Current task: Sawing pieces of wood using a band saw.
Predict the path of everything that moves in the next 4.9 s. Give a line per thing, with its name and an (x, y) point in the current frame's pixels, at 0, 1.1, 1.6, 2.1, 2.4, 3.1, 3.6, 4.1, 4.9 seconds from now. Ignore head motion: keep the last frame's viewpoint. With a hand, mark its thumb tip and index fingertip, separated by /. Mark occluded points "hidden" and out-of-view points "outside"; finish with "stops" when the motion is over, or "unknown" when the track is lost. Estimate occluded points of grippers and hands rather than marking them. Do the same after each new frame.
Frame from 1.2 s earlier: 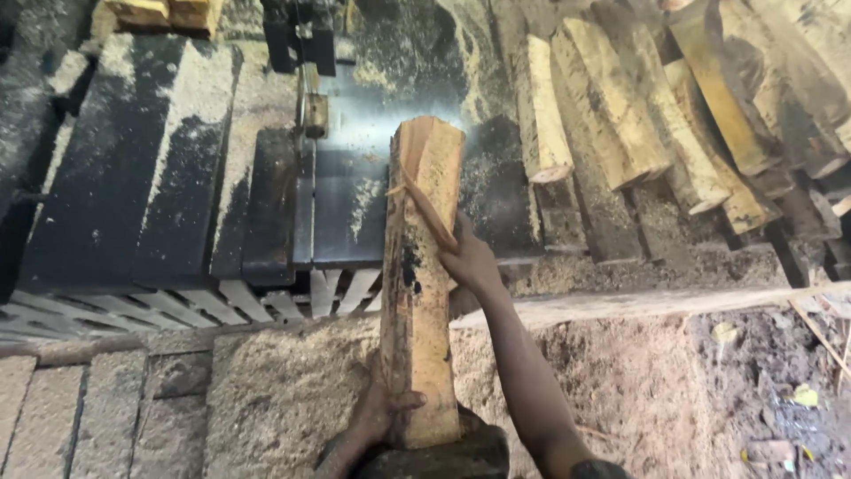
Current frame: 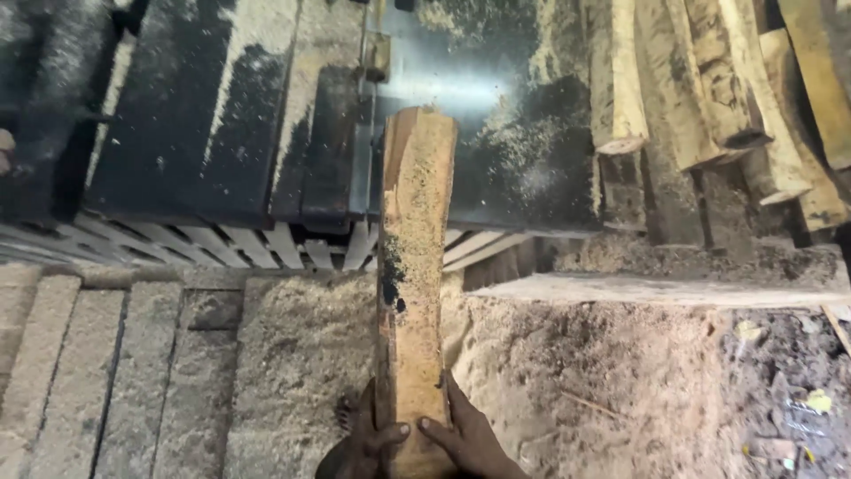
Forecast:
large orange-brown log: (415, 293) (416, 274) (389, 238) (406, 192) (405, 160) (395, 111) (402, 114) (406, 70) (579, 87)
slim pale wood piece: (618, 73) (618, 73) (618, 73) (618, 73) (618, 73) (618, 73) (618, 73) (618, 73) (489, 175)
left hand: (404, 432)/(390, 379) (385, 417)/(360, 369) (364, 360)/(371, 345) (394, 316)/(358, 271) (398, 267)/(364, 222) (376, 180)/(352, 147) (365, 244)/(358, 219) (361, 147)/(355, 132) (422, 299)/(412, 239)
right hand: (422, 428)/(445, 376) (442, 395)/(429, 370) (382, 352)/(409, 312) (414, 319)/(425, 283) (416, 274)/(429, 243) (402, 179)/(409, 163) (415, 242)/(434, 212) (477, 154)/(505, 112) (435, 263)/(494, 240)

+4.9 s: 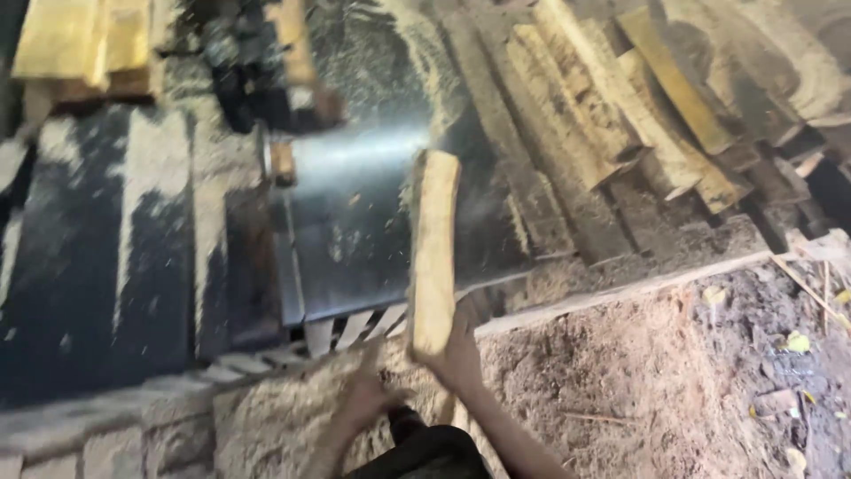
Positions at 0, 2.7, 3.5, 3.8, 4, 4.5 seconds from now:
slim pale wood piece: (433, 253) (305, 252) (316, 234) (315, 227) (312, 224) (312, 204)
left hand: (408, 387)/(382, 327) (317, 431)/(325, 377) (331, 360)/(313, 305) (327, 352)/(310, 298) (325, 345)/(308, 290) (325, 318)/(308, 267)
right hand: (410, 347)/(461, 302) (292, 364)/(333, 298) (317, 334)/(355, 273) (322, 322)/(355, 269) (322, 309)/(352, 262) (324, 274)/(350, 240)

